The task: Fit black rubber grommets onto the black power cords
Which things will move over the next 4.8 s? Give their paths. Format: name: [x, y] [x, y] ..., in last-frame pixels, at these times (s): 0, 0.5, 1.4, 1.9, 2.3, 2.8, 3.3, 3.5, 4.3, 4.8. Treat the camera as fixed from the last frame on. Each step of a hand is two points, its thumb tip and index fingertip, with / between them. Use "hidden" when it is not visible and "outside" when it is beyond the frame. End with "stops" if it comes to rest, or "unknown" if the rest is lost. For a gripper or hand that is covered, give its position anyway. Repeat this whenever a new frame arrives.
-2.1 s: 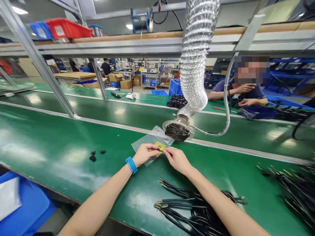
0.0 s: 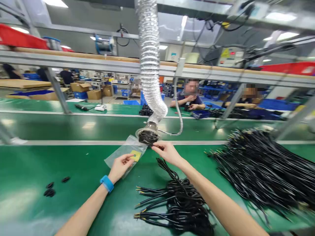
black power cord: [168, 170] [299, 158] hidden hidden hidden hidden hidden hidden hidden hidden
black power cord: hidden hidden hidden [173, 173] [165, 173] [170, 177] [170, 182] [168, 177] [166, 175] [167, 171]
black rubber grommet: hidden hidden hidden hidden hidden [115, 149] [122, 151] [125, 152] [130, 154] [135, 156]
right hand: [151, 147]/[150, 149] [277, 115]/[267, 118] [176, 176]/[170, 168] [161, 165]/[158, 164] [142, 155]/[143, 159] [141, 156]/[139, 156] [142, 156]/[140, 158] [141, 152]/[139, 154] [138, 154]/[137, 156] [139, 154]/[140, 161]

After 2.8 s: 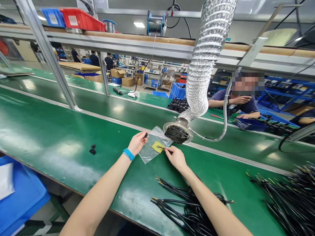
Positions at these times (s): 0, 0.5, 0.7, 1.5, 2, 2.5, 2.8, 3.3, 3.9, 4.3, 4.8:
black power cord: [195, 184] [194, 189] [195, 183] [193, 181] [196, 177] [198, 176] [196, 176] [197, 175] [268, 182] outside [273, 212]
black rubber grommet: [146, 135] [151, 139] [154, 141] [159, 145] [163, 149] [164, 147] [164, 150] [164, 147] [255, 137] [264, 179] [252, 180]
left hand: [147, 131]/[148, 132] [153, 139]/[152, 137] [155, 140]/[155, 139] [160, 145]/[161, 143] [161, 148]/[165, 147] [162, 147]/[165, 145] [163, 149]/[166, 141] [162, 148]/[163, 137] [162, 149]/[161, 144] [161, 150]/[160, 147] [157, 142]/[156, 141]
right hand: [166, 150]/[163, 149] [167, 151]/[164, 152] [167, 146]/[164, 147] [165, 147]/[163, 148] [166, 148]/[165, 154] [166, 147]/[165, 154] [165, 148]/[164, 155] [164, 146]/[162, 151] [252, 136]/[248, 146] [264, 181]/[263, 186] [227, 180]/[227, 176]

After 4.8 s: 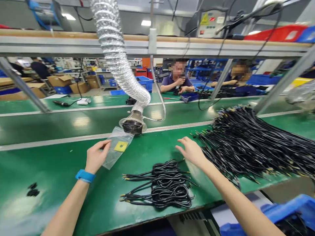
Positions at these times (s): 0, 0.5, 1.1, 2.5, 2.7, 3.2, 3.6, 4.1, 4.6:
black power cord: [165, 167] [161, 171] [160, 170] [155, 150] [154, 149] [151, 150] stops
black rubber grommet: hidden hidden [37, 175] [106, 140] [108, 142] [114, 144] stops
left hand: [110, 144]/[112, 143] [38, 176]/[36, 178] [40, 173]/[42, 170] [108, 141]/[108, 137] [110, 142]/[109, 138] [115, 143]/[117, 139] [115, 144]/[118, 140] [115, 143]/[115, 141] [114, 144]/[116, 142]
right hand: [176, 147]/[175, 143] [138, 178]/[139, 179] [144, 174]/[143, 175] [127, 149]/[125, 151] [125, 146]/[125, 149] [122, 142]/[123, 146] [123, 141]/[124, 145] [123, 145]/[122, 146] [123, 145]/[123, 146]

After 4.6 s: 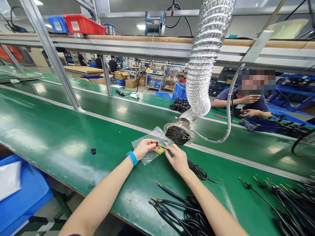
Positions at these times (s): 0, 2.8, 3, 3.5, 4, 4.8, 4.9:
black power cord: [196, 169] [278, 219] stops
black power cord: hidden [198, 208] [198, 208] [194, 195] [198, 183] stops
black rubber grommet: hidden hidden [95, 149] hidden hidden [154, 147] [154, 147]
left hand: [159, 144]/[158, 142] [111, 147]/[109, 146] [98, 148]/[97, 148] [121, 145]/[122, 147] [151, 143]/[152, 143] [155, 146]/[155, 144] [155, 146]/[155, 144]
right hand: [166, 149]/[164, 149] [242, 171]/[242, 172] [184, 185]/[183, 180] [174, 164]/[171, 167] [162, 152]/[161, 153] [166, 153]/[165, 155] [166, 152]/[164, 154]

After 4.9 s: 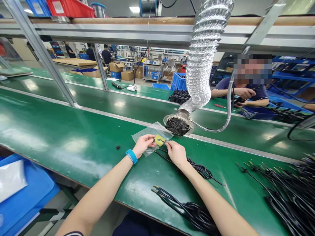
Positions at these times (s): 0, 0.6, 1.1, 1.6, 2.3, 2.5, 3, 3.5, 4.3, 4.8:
black power cord: [198, 170] [198, 170] [198, 169] [198, 170] [197, 170] [194, 171] [187, 169] stops
black rubber grommet: [154, 139] [156, 140] [159, 145] [161, 148] [161, 148] [162, 151] [160, 154] [157, 157] stops
black rubber grommet: [118, 147] [118, 147] [118, 147] [118, 147] [118, 147] [118, 147] [118, 147] [137, 131] [151, 134] [159, 136]
left hand: [156, 139]/[156, 137] [157, 139]/[157, 138] [160, 146]/[161, 142] [160, 148]/[165, 138] [160, 149]/[163, 136] [160, 152]/[164, 145] [158, 162]/[160, 160] [142, 133]/[144, 134] [156, 130]/[155, 130] [161, 135]/[163, 132]
right hand: [167, 143]/[165, 145] [163, 145]/[161, 147] [164, 145]/[162, 149] [162, 147]/[162, 153] [163, 148]/[163, 154] [164, 147]/[165, 154] [166, 143]/[164, 144] [165, 146]/[164, 148] [167, 141]/[164, 144] [167, 141]/[164, 146]

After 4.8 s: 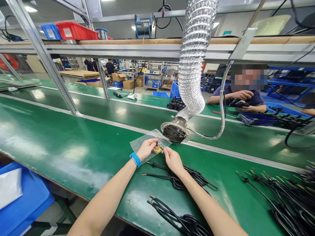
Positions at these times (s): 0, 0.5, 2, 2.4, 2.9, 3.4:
black power cord: [187, 176] [187, 176] [187, 176] [187, 176] [185, 169] [264, 166]
black power cord: [195, 175] [196, 175] [194, 172] [193, 169] [192, 164] [282, 168]
black power cord: [179, 183] [179, 183] [179, 183] [179, 183] [180, 185] [188, 182]
black rubber grommet: [157, 143] [158, 143] [162, 150] [162, 151] hidden hidden
left hand: [158, 142]/[160, 139] [159, 142]/[160, 140] [160, 150]/[163, 141] [161, 153]/[165, 143] [156, 170]/[153, 171] [162, 172]/[162, 175]
right hand: [164, 148]/[162, 153] [165, 148]/[162, 153] [163, 151]/[163, 157] [163, 152]/[163, 159] [162, 162]/[164, 166] [291, 134]/[283, 145]

